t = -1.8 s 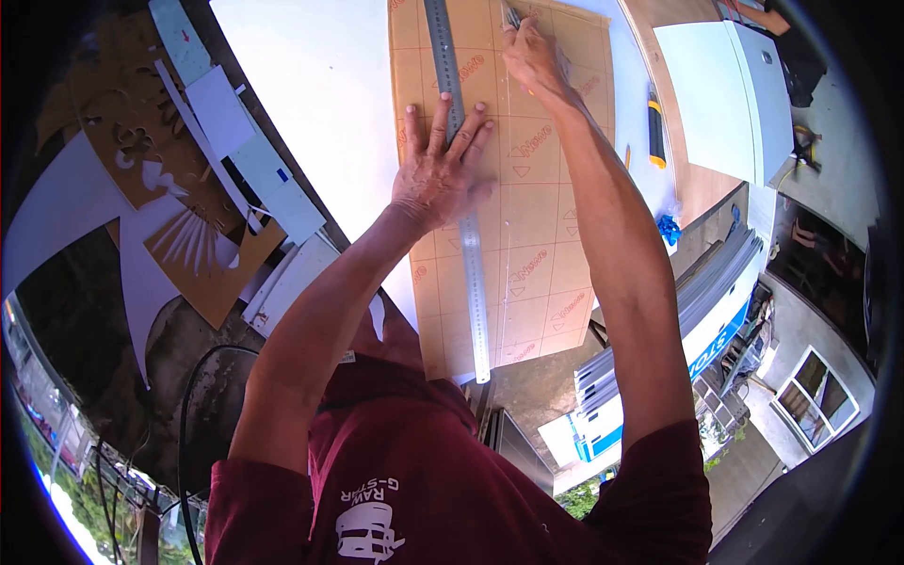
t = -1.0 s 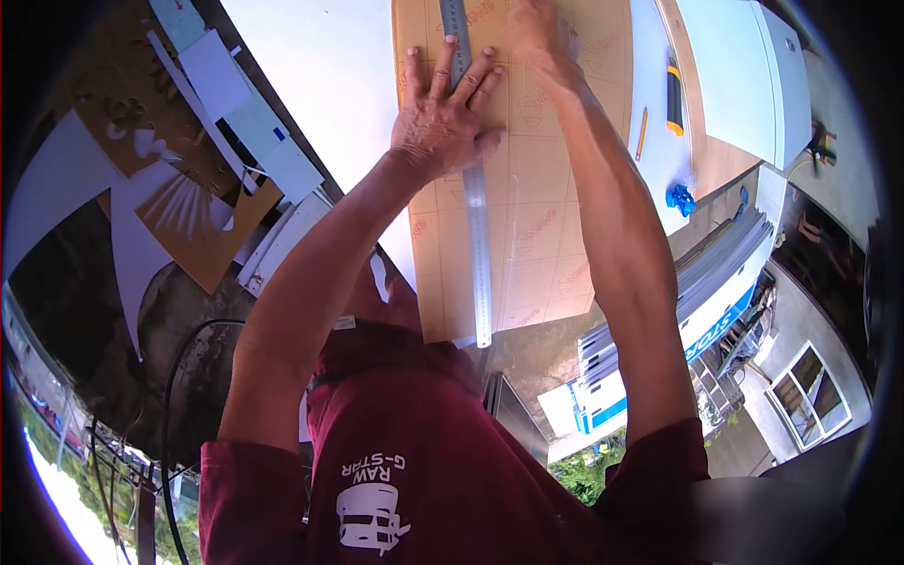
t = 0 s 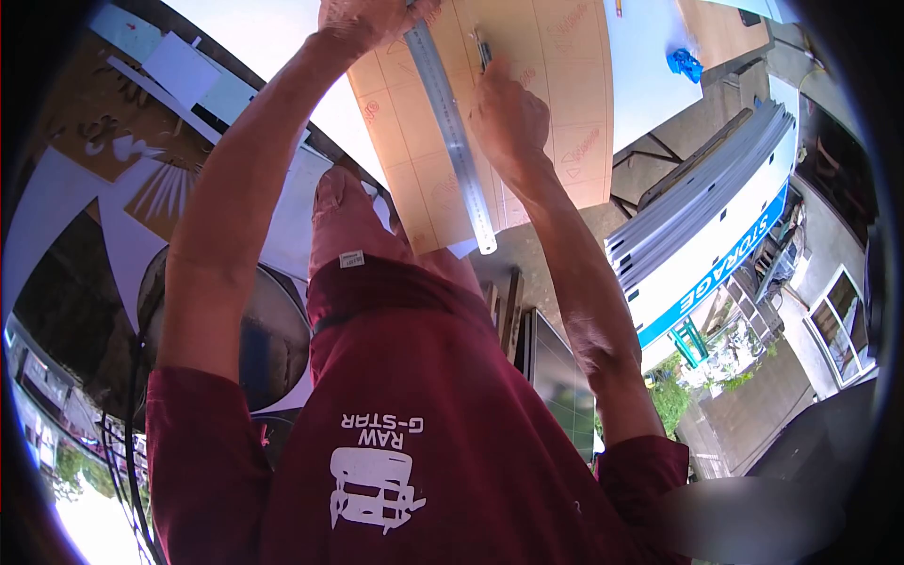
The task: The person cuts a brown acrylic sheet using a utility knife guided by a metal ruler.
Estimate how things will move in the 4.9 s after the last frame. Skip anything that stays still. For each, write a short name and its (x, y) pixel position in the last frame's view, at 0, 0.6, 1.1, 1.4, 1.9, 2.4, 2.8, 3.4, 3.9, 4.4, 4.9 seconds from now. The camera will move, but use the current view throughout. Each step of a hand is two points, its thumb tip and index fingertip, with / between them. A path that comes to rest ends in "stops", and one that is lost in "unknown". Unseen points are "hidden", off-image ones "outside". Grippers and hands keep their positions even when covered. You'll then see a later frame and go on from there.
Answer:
brown acrylic sheet: (477, 78) (477, 78) (477, 78) (477, 78) (477, 78) (477, 78) (477, 78) (477, 78) (478, 29) (374, 23) (325, 48)
long metal ruler: (431, 73) (431, 73) (431, 73) (431, 73) (415, 52) outside outside outside outside outside outside
utility knife with yellow handle and metal front: (484, 55) (503, 162) (506, 202) (510, 242) (537, 305) (474, 176) (482, 152) (626, 36) (619, 49) (583, 33) (588, 21)
left hand: outside outside outside outside outside outside (316, 51)/(319, 49) (366, 145)/(354, 158) (409, 202)/(409, 205) (238, 168)/(249, 175) (261, 227)/(282, 205)
right hand: (484, 84)/(496, 84) (494, 191)/(511, 192) (503, 235)/(514, 233) (510, 260)/(516, 260) (526, 321)/(533, 317) (458, 183)/(489, 170) (480, 162)/(499, 152) (616, 43)/(631, 53) (608, 50)/(623, 61) (566, 46)/(591, 35) (580, 26)/(599, 27)

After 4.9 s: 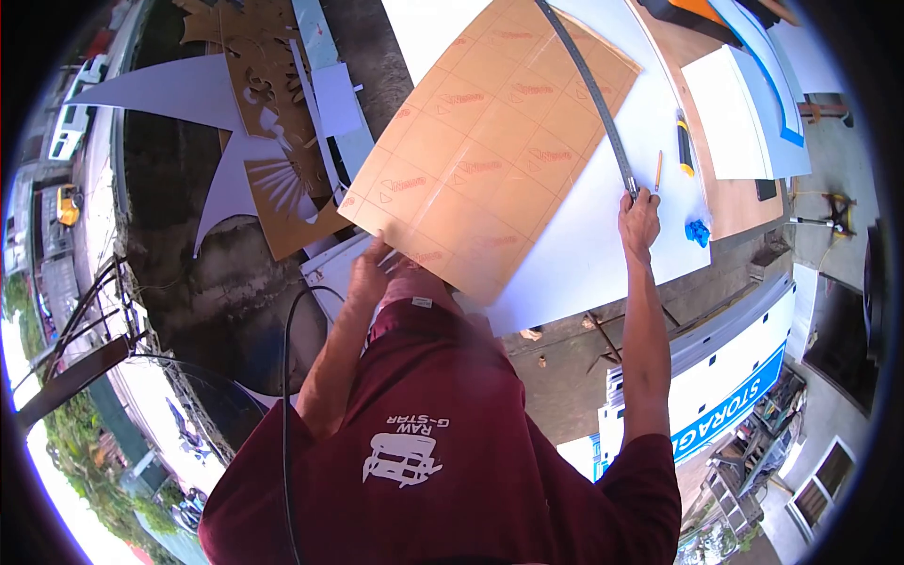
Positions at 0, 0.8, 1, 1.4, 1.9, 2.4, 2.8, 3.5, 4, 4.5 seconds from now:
brown acrylic sheet: (477, 148) (400, 113) (385, 105) (385, 88) (395, 83) (485, 125) (519, 165) (540, 218) (516, 235) (510, 251)
long metal ruler: (586, 78) (612, 84) (616, 86) (652, 272) stops
utility knife with yellow handle and metal front: (633, 189) (649, 223) (643, 207) (575, 99) (570, 149) (535, 305) (504, 326) (508, 332) (524, 362) (550, 339)
left hand: (377, 233)/(391, 234) (248, 167)/(258, 174) (222, 154)/(230, 162) (212, 125)/(220, 128) (238, 60)/(246, 62) outside (546, 20)/(545, 16) (566, 121)/(571, 82) (573, 179)/(583, 134) (570, 183)/(576, 135)
right hand: (627, 192)/(639, 194) (643, 230)/(654, 238) (637, 208)/(649, 207) (560, 101)/(570, 107) (550, 152)/(557, 164) (516, 302)/(515, 308) (489, 316)/(487, 324) (494, 331)/(493, 344) (520, 359)/(519, 364) (547, 350)/(551, 354)

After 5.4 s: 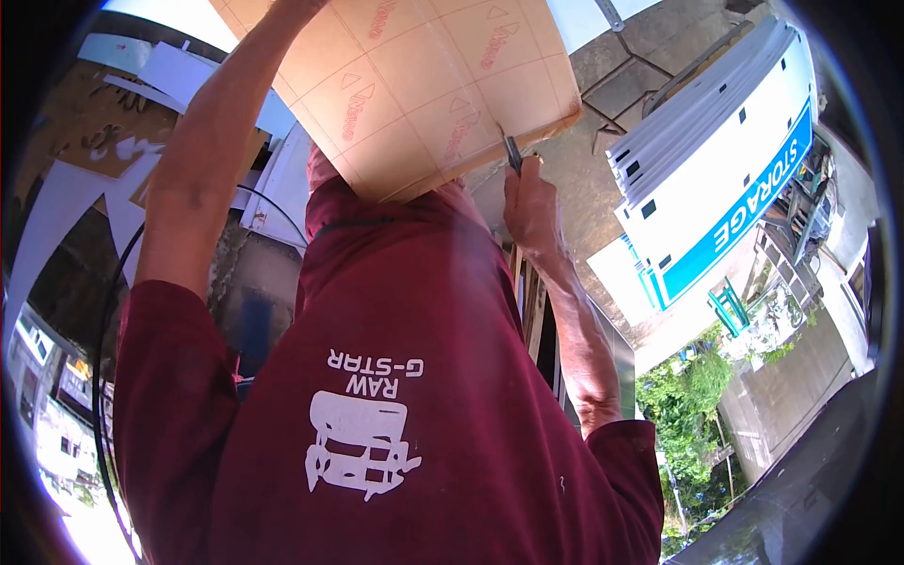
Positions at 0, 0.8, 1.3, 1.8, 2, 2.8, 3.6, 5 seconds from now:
brown acrylic sheet: (412, 68) (391, 84) (396, 94) stops
utility knife with yellow handle and metal front: (513, 153) (501, 135) (463, 141) (462, 140) (466, 149) (503, 207) (457, 124) (474, 171)
left hand: outside (403, 169)/(427, 175) (407, 159)/(418, 153) (408, 157)/(422, 150) (412, 155)/(420, 145) (402, 143)/(410, 136) (407, 150)/(420, 143) (410, 150)/(418, 143)
right hand: (508, 174)/(520, 178) (484, 142)/(498, 152) (459, 157)/(475, 157) (459, 159)/(477, 160) (461, 167)/(480, 168) (490, 215)/(503, 218) (451, 141)/(470, 146) (469, 191)/(485, 192)

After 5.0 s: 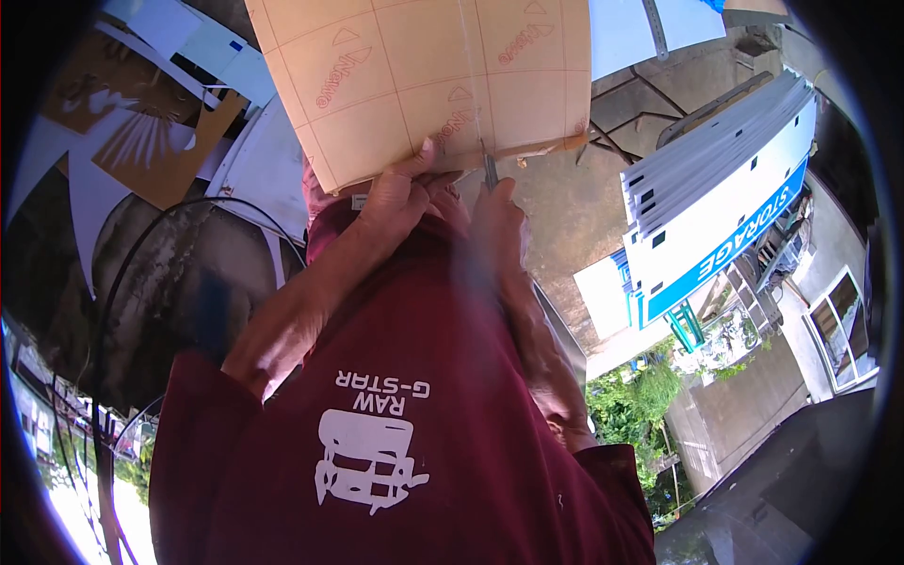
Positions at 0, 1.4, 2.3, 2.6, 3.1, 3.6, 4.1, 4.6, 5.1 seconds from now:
utility knife with yellow handle and metal front: (490, 172) (486, 89) (484, 106) (485, 134) (488, 152) (517, 219) (493, 118) (492, 117) (486, 120)
right hand: (482, 193)/(497, 196) (476, 106)/(497, 117) (474, 127)/(495, 135) (474, 157)/(494, 161) (473, 171)/(497, 180) (506, 224)/(517, 227) (481, 136)/(499, 145) (480, 133)/(498, 143) (476, 147)/(497, 152)

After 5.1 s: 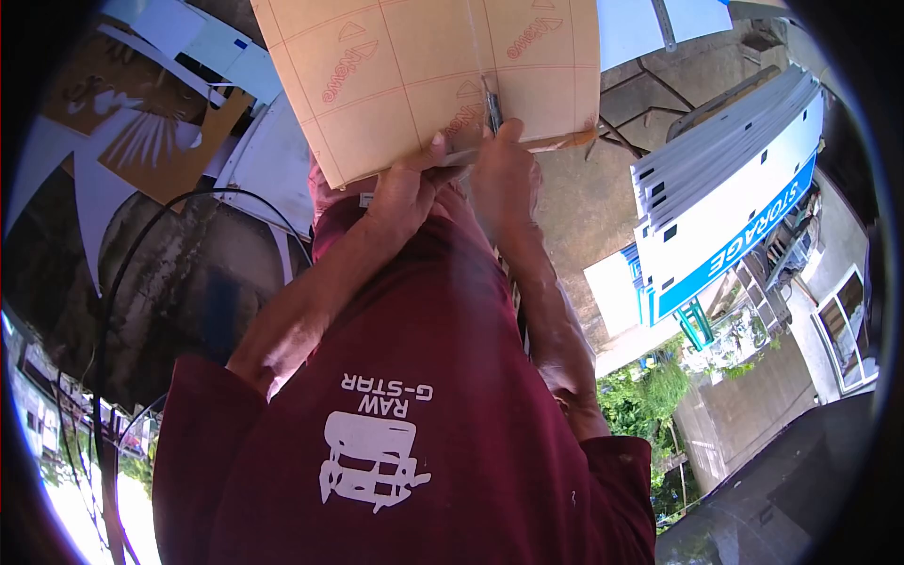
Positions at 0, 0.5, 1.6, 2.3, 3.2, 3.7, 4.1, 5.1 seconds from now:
utility knife with yellow handle and metal front: (493, 112) (497, 171) (497, 103) (493, 103) (520, 204) (503, 115) (494, 114) (512, 194)
right hand: (484, 138)/(505, 144) (486, 187)/(504, 193) (486, 120)/(505, 129) (484, 124)/(502, 134) (510, 220)/(524, 225) (493, 132)/(511, 140) (487, 132)/(505, 141) (504, 208)/(516, 215)

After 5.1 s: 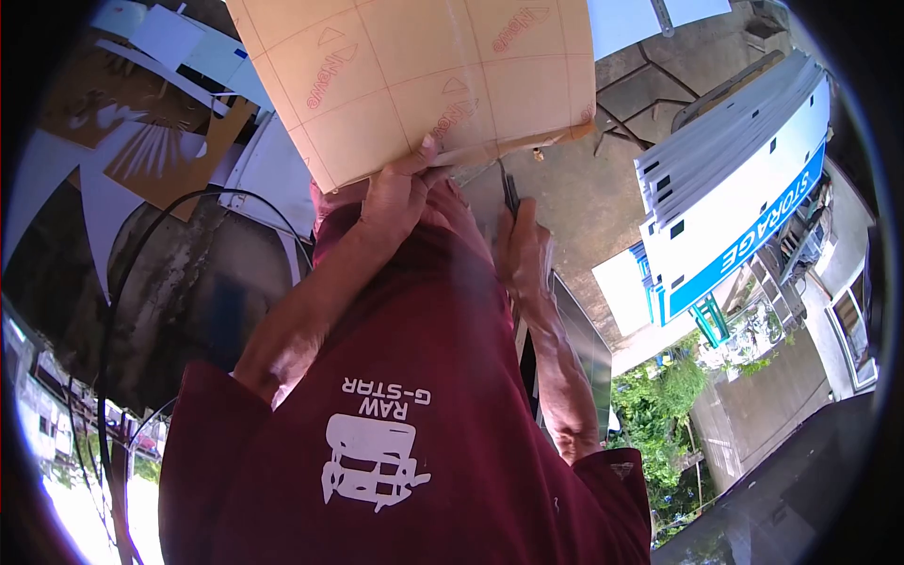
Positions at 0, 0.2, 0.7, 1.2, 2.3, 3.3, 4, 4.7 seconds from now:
brown acrylic sheet: (417, 71) (416, 66) (416, 68) (415, 59) outside outside hidden hidden
utility knife with yellow handle and metal front: (510, 194) (493, 134) (485, 117) (512, 226) (626, 6) stops
left hand: (431, 139)/(430, 130) (428, 138)/(428, 125) (430, 137)/(428, 126) (427, 136)/(427, 126) (225, 5)/(214, 12) outside/(229, 20) unknown
right hand: (501, 208)/(515, 216) (484, 148)/(502, 156) (473, 142)/(494, 148) (497, 230)/(507, 232) outside outside outside unknown

